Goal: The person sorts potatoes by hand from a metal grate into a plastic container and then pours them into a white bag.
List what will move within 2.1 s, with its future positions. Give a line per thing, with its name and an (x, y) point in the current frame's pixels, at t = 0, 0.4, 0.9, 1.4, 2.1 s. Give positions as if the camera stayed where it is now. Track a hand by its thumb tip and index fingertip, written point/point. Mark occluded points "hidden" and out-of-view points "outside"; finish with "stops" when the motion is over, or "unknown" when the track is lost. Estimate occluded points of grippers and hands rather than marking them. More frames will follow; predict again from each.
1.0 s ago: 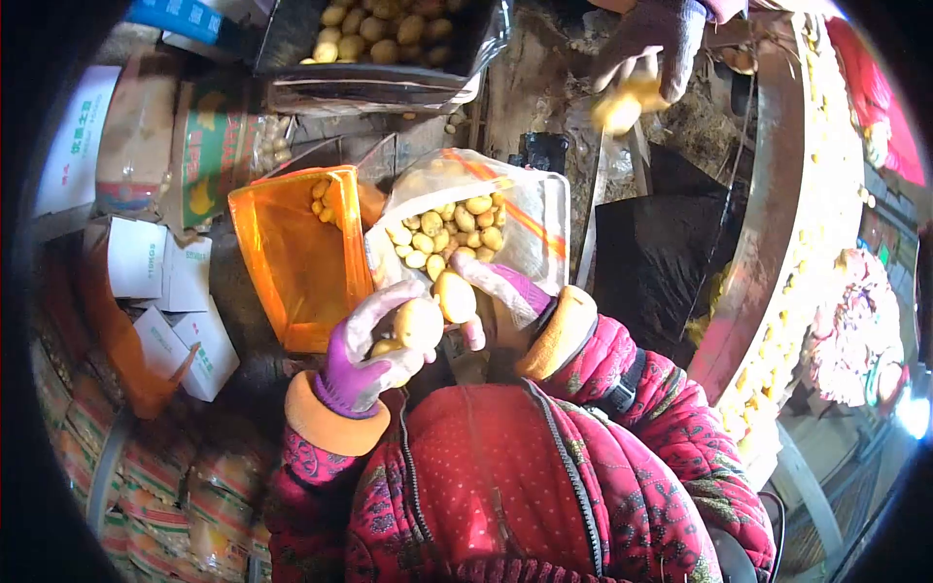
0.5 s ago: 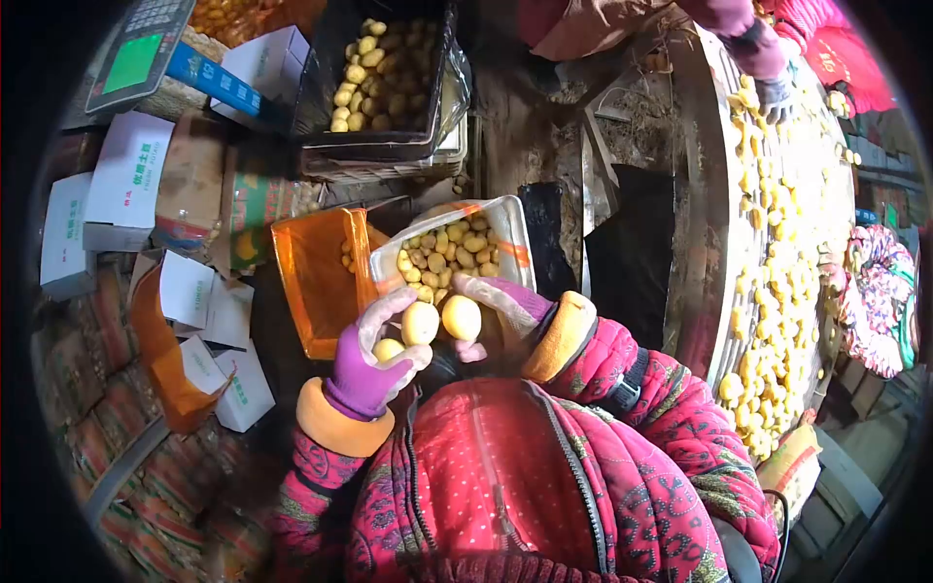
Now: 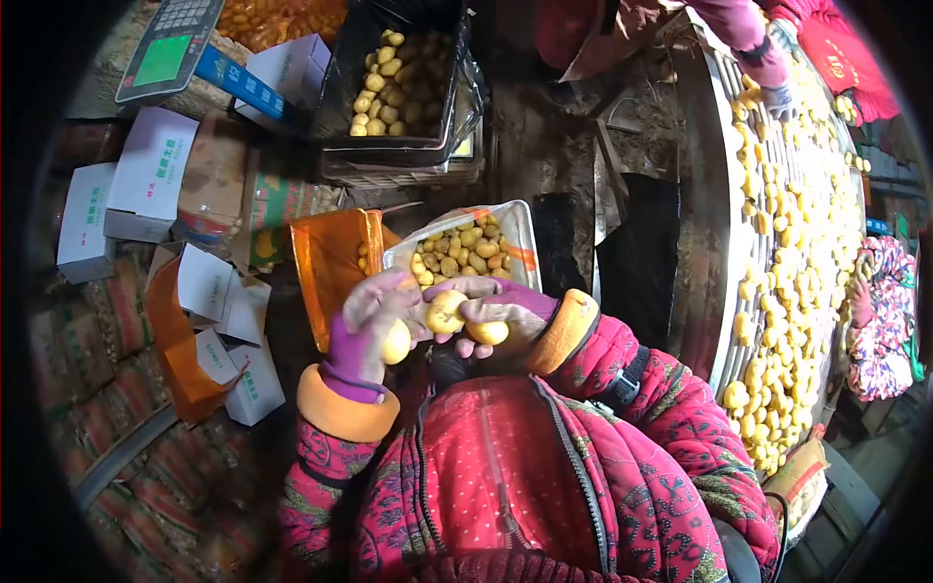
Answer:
yellow potato: (446, 310) (442, 286) hidden hidden hidden
yellow potato: (487, 329) (481, 313) (392, 57) hidden hidden
yellow potato: (394, 341) (404, 300) hidden hidden hidden
left hand: (397, 289)/(404, 271) (336, 286)/(387, 265) (286, 228)/(297, 205) (681, 290)/(691, 257) (729, 378)/(750, 377)
right hand: (465, 303)/(431, 301) (468, 274)/(432, 269) (516, 94)/(499, 94) (726, 408)/(744, 390) (749, 481)/(767, 484)

